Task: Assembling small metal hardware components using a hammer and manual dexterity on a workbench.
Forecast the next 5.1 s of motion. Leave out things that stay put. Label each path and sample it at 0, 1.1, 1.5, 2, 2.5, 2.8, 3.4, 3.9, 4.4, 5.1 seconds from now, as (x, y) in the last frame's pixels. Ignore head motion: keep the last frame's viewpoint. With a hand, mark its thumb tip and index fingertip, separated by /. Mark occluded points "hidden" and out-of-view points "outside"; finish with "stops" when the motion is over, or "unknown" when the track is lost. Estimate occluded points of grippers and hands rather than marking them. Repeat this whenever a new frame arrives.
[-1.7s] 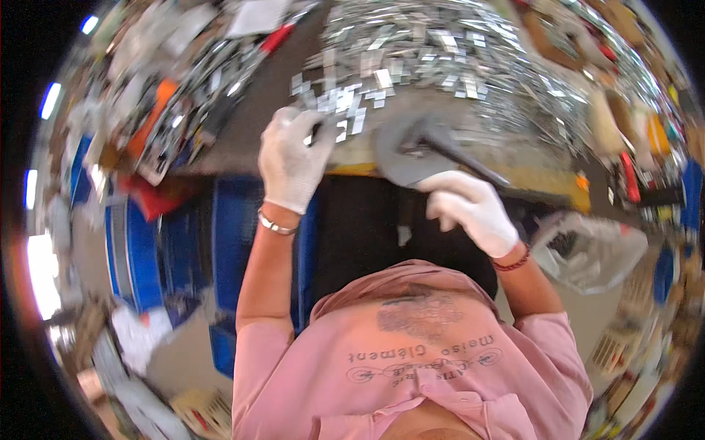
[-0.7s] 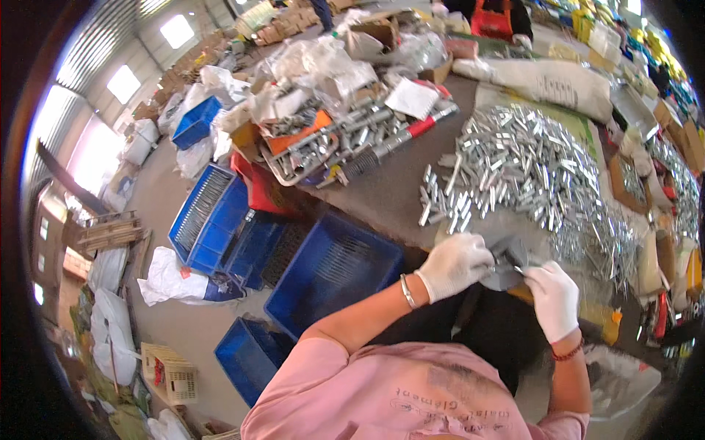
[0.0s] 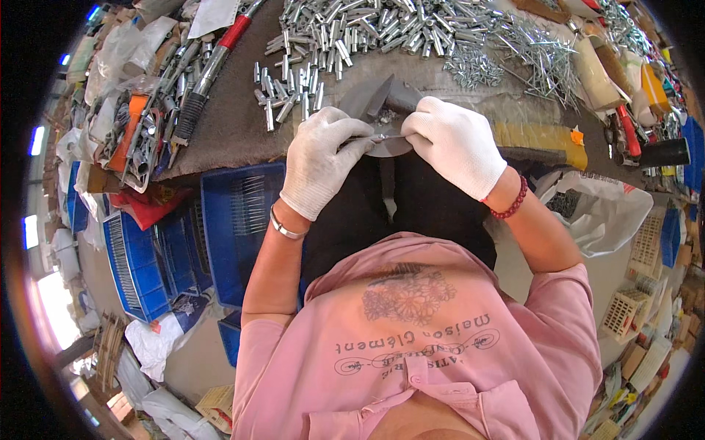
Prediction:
dark-handled hammer: (403, 103) (403, 103) (403, 103) (403, 103) (403, 103) (403, 103) (403, 103) (419, 109) (411, 105) (420, 94)
right hand: (416, 133)/(416, 133) (480, 87)/(480, 86) (486, 89)/(486, 89) (483, 87)/(485, 88) (418, 113)/(413, 112) (390, 127)/(393, 126) (393, 130)/(392, 126) (447, 131)/(426, 97) (440, 139)/(413, 116) (418, 141)/(430, 134)

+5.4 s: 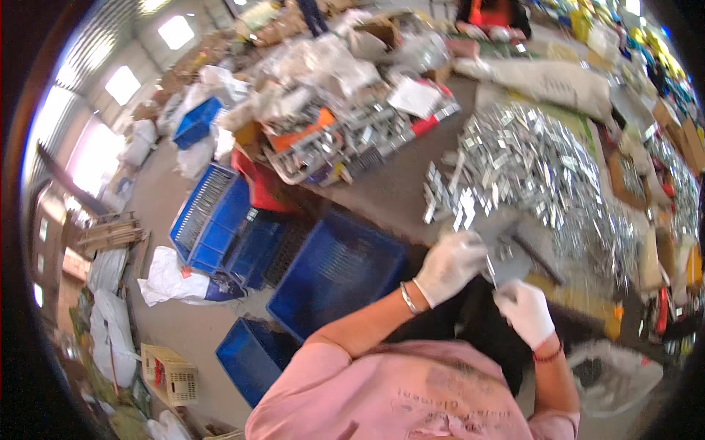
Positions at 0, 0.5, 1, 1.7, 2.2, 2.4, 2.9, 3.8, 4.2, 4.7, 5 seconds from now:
short silver metal sleeve: (489, 264) (480, 263) (364, 256) hidden hidden hidden hidden hidden hidden hidden hidden
thin metal rod: (495, 283) (480, 292) (379, 283) hidden hidden hidden hidden hidden hidden hidden hidden
thin metal rod: hidden hidden hidden hidden hidden hidden (595, 229) (499, 264) (498, 267) (504, 268) (507, 269)
left hand: (480, 264)/(482, 256) (467, 275)/(464, 246) (369, 268)/(360, 254) (320, 280)/(310, 279) (447, 222)/(446, 211) (461, 218)/(470, 193) (475, 223)/(474, 195) (482, 259)/(482, 253) (481, 262)/(483, 256) stops
right hand: (497, 298)/(499, 298) (476, 305)/(473, 302) (533, 268)/(531, 248) (531, 267)/(525, 254) (518, 277)/(511, 264) (510, 284)/(507, 274) (596, 252)/(596, 253) (515, 270)/(516, 270) (512, 270)/(511, 271) (503, 267)/(502, 264) (566, 255)/(567, 254)

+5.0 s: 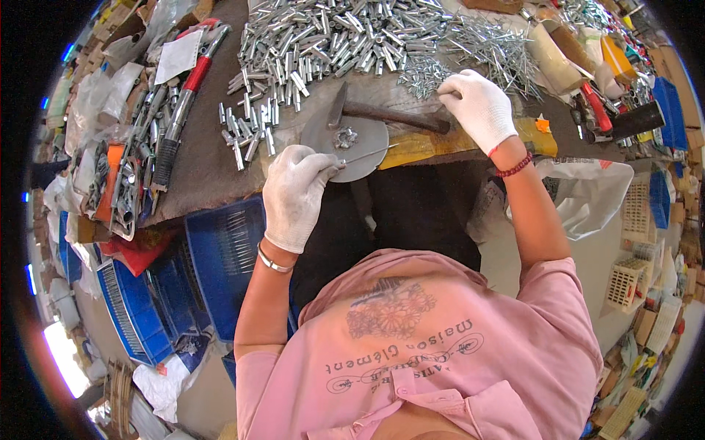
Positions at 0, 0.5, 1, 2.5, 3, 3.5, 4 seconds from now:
dark-handled hammer: (377, 112) (377, 112) (377, 112) (367, 140) (362, 148) (364, 134) (367, 137)
right hand: (443, 96)/(444, 95) (437, 97)/(440, 98) (377, 135)/(375, 132) (411, 158)/(381, 141) (413, 169)/(377, 152) (401, 156)/(377, 129) (397, 158)/(371, 128)

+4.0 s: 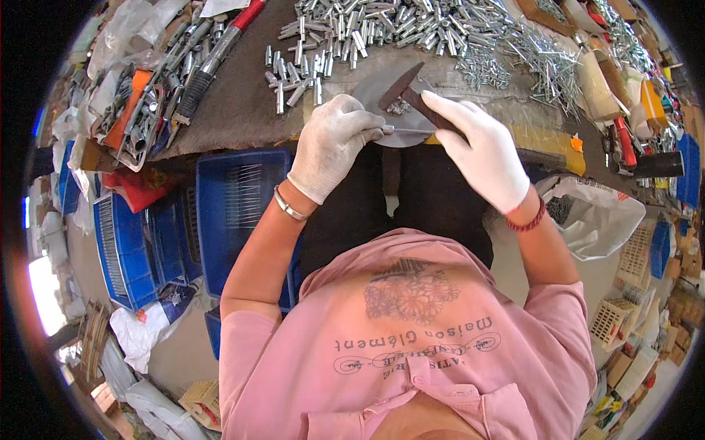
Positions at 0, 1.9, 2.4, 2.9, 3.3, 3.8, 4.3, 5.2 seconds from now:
dark-handled hammer: (423, 107) (401, 93) stops
thin metal rod: (415, 131) (276, 236) (267, 231) hidden hidden hidden hidden hidden
left hand: (377, 134)/(377, 125) (259, 231)/(257, 230) (255, 226)/(247, 227) (251, 226)/(245, 230) (240, 228)/(237, 227) (292, 225)/(279, 214) (301, 225)/(288, 215) (305, 227)/(291, 215)
right hand: (443, 136)/(426, 100) (428, 110)/(412, 101) (440, 105)/(424, 96) (436, 118)/(422, 112) (430, 106)/(415, 98) (426, 103)/(411, 89) (424, 104)/(407, 91) (427, 97)/(412, 86)

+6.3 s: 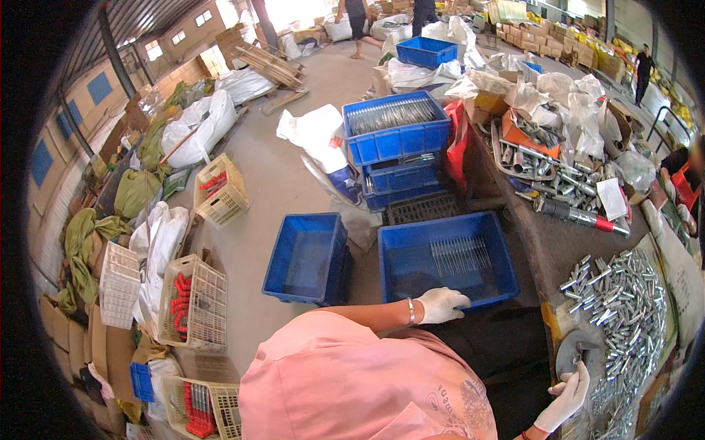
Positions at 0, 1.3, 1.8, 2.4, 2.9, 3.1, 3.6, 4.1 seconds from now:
left hand: (461, 316)/(468, 306) (575, 335)/(627, 240) (554, 346)/(608, 248) (512, 112)/(482, 25) (491, 72)/(458, 31) (544, 278)/(582, 215) (524, 310)/(540, 286) (524, 315)/(538, 296)
right hand: (577, 374)/(581, 362) (635, 313)/(685, 307) (634, 311)/(681, 290) (607, 340)/(675, 295) (508, 369)/(542, 329) (592, 349)/(620, 306) (574, 356)/(569, 340) (578, 356)/(571, 343)

